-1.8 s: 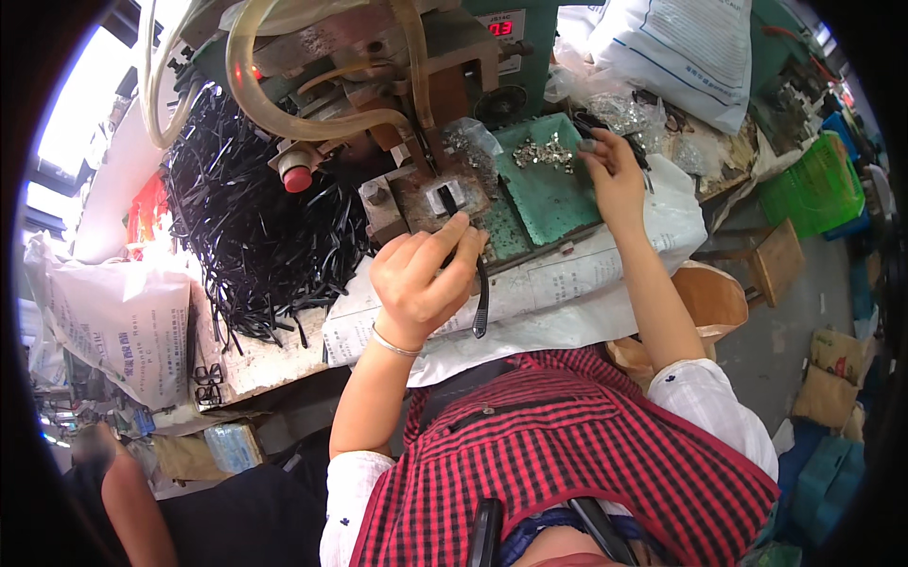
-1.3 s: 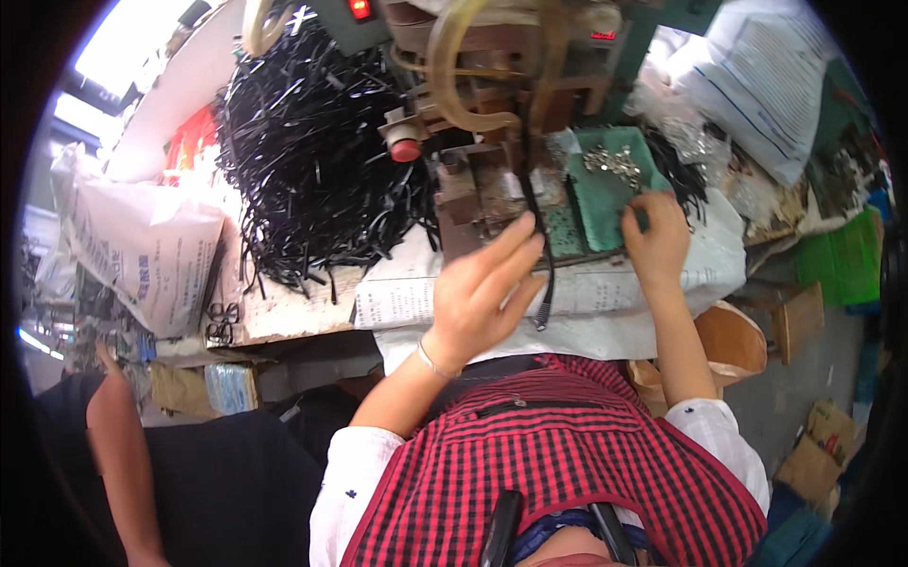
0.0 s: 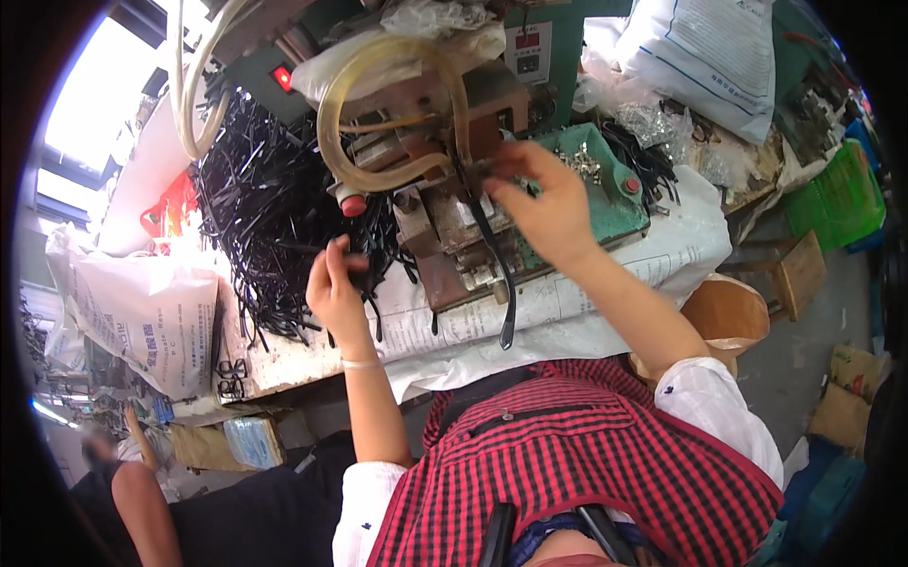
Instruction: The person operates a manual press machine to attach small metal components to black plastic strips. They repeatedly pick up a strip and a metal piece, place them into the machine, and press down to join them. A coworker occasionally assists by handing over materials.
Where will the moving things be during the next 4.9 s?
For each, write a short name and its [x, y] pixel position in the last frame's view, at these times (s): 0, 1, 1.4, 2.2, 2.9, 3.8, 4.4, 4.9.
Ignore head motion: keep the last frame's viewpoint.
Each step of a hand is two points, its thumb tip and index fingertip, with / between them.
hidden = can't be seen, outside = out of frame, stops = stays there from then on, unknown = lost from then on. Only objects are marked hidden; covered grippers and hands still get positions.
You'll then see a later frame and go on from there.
black plastic temple strip: [321, 251] [507, 274] [536, 333] stops
black plastic temple strip: hidden hidden hidden [355, 277] [326, 278] [505, 274] stops
left hand: [335, 243]/[341, 235] [505, 250]/[504, 244] [482, 312]/[476, 293] [354, 281]/[350, 279] [354, 257]/[351, 250] [505, 267]/[508, 254] [345, 319]/[341, 319] [334, 317]/[335, 310]
right hand: [495, 184]/[495, 157] [604, 176]/[605, 165] [583, 176]/[589, 170] [618, 210]/[617, 200] [484, 193]/[500, 150] [605, 180]/[604, 171] [569, 182]/[566, 174] [618, 223]/[617, 214]

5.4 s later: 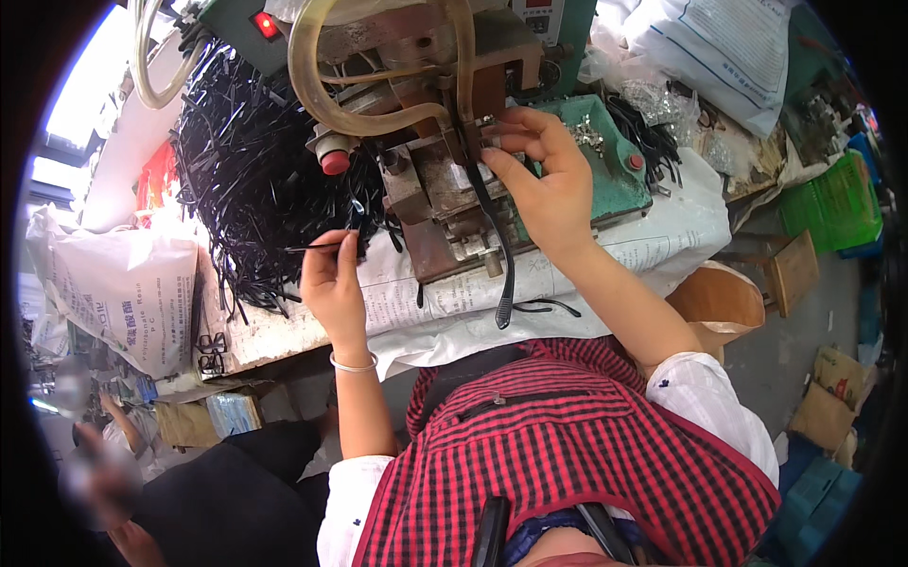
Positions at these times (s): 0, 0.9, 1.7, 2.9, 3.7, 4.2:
black plastic temple strip: [318, 247] [503, 252] [517, 325] stops
black plastic temple strip: hidden hidden hidden [278, 213] [499, 246] [579, 299]
left hand: [348, 240]/[347, 234] [508, 237]/[508, 230] [304, 220]/[307, 210] [331, 186]/[324, 177] [513, 247]/[512, 236] [340, 276]/[324, 259]
right hand: [488, 163]/[502, 124] [611, 163]/[615, 154] [596, 157]/[601, 151] [480, 181]/[487, 126] [602, 153]/[600, 151] [601, 173]/[596, 162]

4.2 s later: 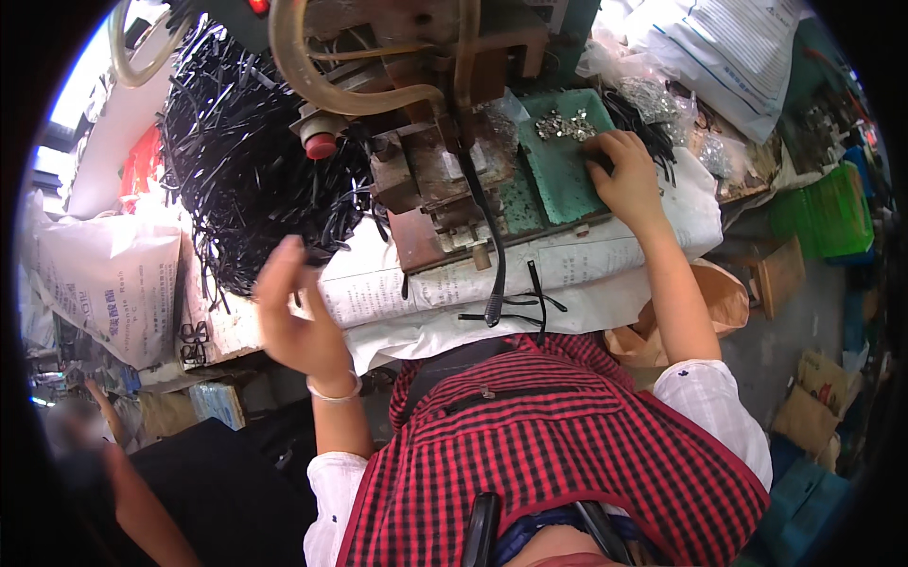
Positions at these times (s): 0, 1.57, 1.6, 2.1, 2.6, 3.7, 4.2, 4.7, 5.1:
black plastic temple strip: hidden hidden hidden hidden hidden [289, 236] [491, 235] stops
left hand: [320, 264]/[304, 246] [496, 236]/[496, 231] [496, 233]/[496, 229] [496, 235]/[495, 224] [305, 188]/[299, 181] [305, 227]/[309, 217] [498, 219]/[493, 213] [491, 233]/[499, 216] [308, 219]/[306, 215]
right hand: [593, 164]/[589, 153] [495, 168]/[493, 89] [528, 146]/[531, 77] [592, 154]/[595, 146] [585, 149]/[582, 137] [475, 143]/[490, 107] [557, 131]/[571, 83] [598, 155]/[603, 148] [597, 150]/[597, 141]

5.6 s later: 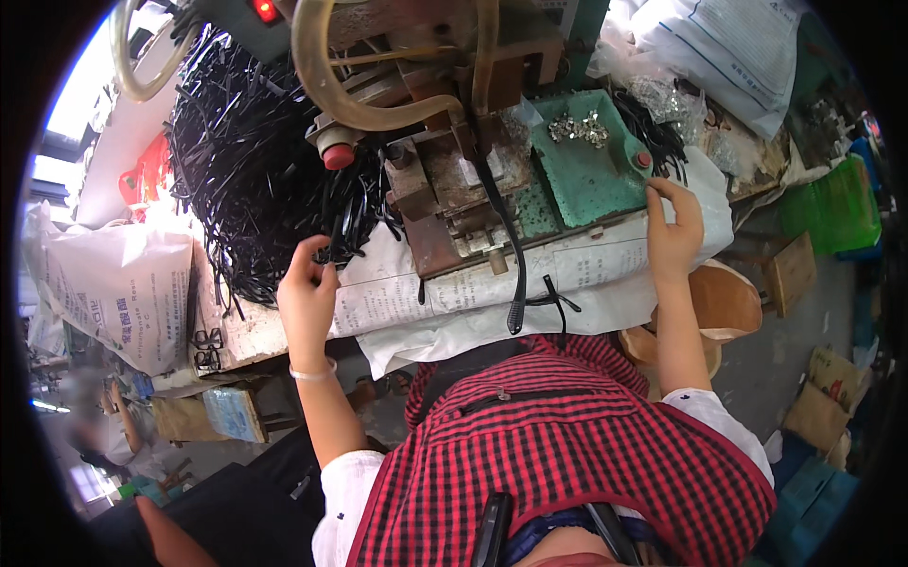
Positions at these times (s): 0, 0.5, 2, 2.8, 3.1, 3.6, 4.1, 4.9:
black plastic temple strip: [333, 241] [328, 233] [512, 242] [512, 242] [512, 242] [512, 242] [512, 242] hidden
black plastic temple strip: hidden hidden hidden [333, 197] [331, 241] [310, 219] [336, 251] [482, 368]
left hand: [327, 265]/[326, 256] [344, 225]/[340, 222] [362, 301]/[351, 288] [336, 211]/[335, 203] [325, 228]/[325, 219] [293, 209]/[300, 191] [375, 213]/[361, 205] [497, 376]/[495, 369]
right hand: [649, 190]/[650, 181] [498, 149]/[499, 127] [597, 156]/[599, 152] [597, 188]/[593, 175] [500, 143]/[502, 120] [481, 151]/[484, 126] [480, 171]/[481, 89] [478, 320]/[461, 298]

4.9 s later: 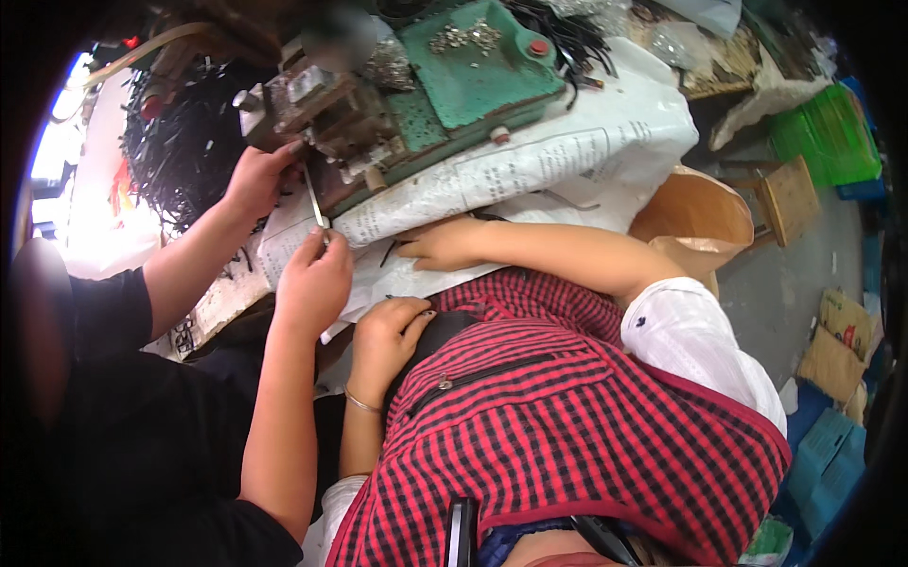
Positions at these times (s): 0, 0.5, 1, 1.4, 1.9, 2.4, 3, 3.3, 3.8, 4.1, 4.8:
black plastic temple strip: [409, 306] [467, 285] [453, 278] [453, 249] [448, 280] [453, 280] [464, 277] [460, 279] [441, 289] [436, 263] [422, 263]
bunch of black temple strips: [426, 235] [610, 221] [641, 248] stops
left hand: [425, 314]/[423, 306] [469, 295]/[465, 287] [466, 284]/[460, 273] [457, 259]/[450, 252] [459, 285]/[458, 272] [462, 285]/[460, 272] [471, 283]/[467, 271] [468, 282]/[465, 273] [462, 283]/[457, 277] [446, 274]/[438, 263] [433, 269]/[430, 259]
right hand: [416, 260]/[399, 241] [624, 235]/[621, 217] [585, 294]/[579, 286] [539, 280]/[534, 274] [618, 284]/[619, 275] [602, 304]/[602, 302] [592, 309]/[594, 306] [585, 304]/[585, 305] [564, 287]/[562, 281] [550, 290]/[547, 288] [546, 292]/[542, 288]

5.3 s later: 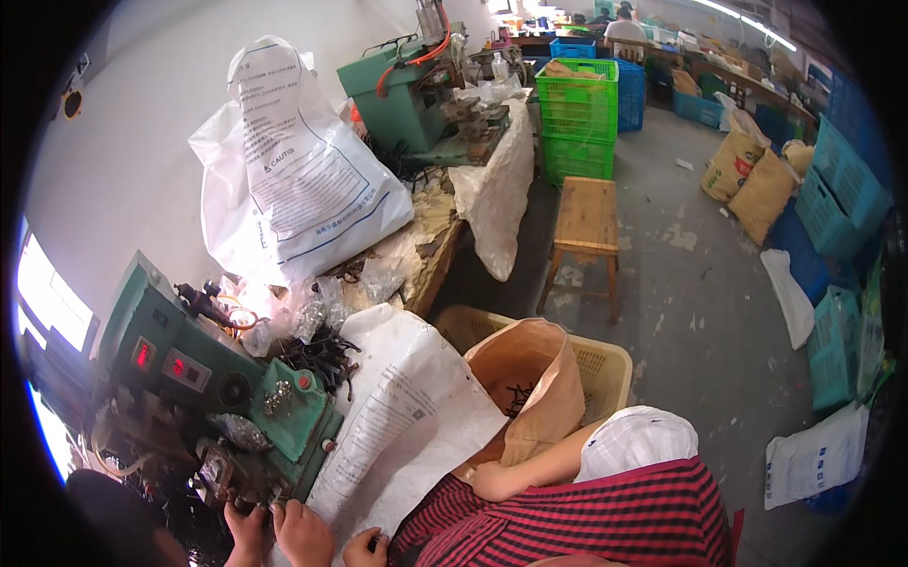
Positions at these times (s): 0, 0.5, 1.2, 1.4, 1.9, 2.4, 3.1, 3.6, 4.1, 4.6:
black plastic temple strip: [375, 541] [376, 542] [376, 544] [376, 543] [378, 545] [378, 545] [376, 544] [377, 547] [377, 534] [397, 523]
left hand: [385, 537]/[378, 531] [388, 540]/[378, 531] [382, 544]/[379, 534] [383, 542]/[381, 534] [384, 541]/[381, 535] [386, 541]/[383, 536] [385, 541]/[382, 536] [388, 542]/[383, 538] [384, 530]/[382, 535] [395, 533]/[396, 526]
right hand: [484, 493]/[485, 491] [481, 490]/[480, 488] [482, 491]/[481, 489] [481, 490]/[481, 489] [483, 490]/[483, 488] [483, 491]/[482, 488] [482, 491]/[481, 488] [480, 492]/[480, 489] [484, 477]/[481, 472] [509, 467]/[515, 464]

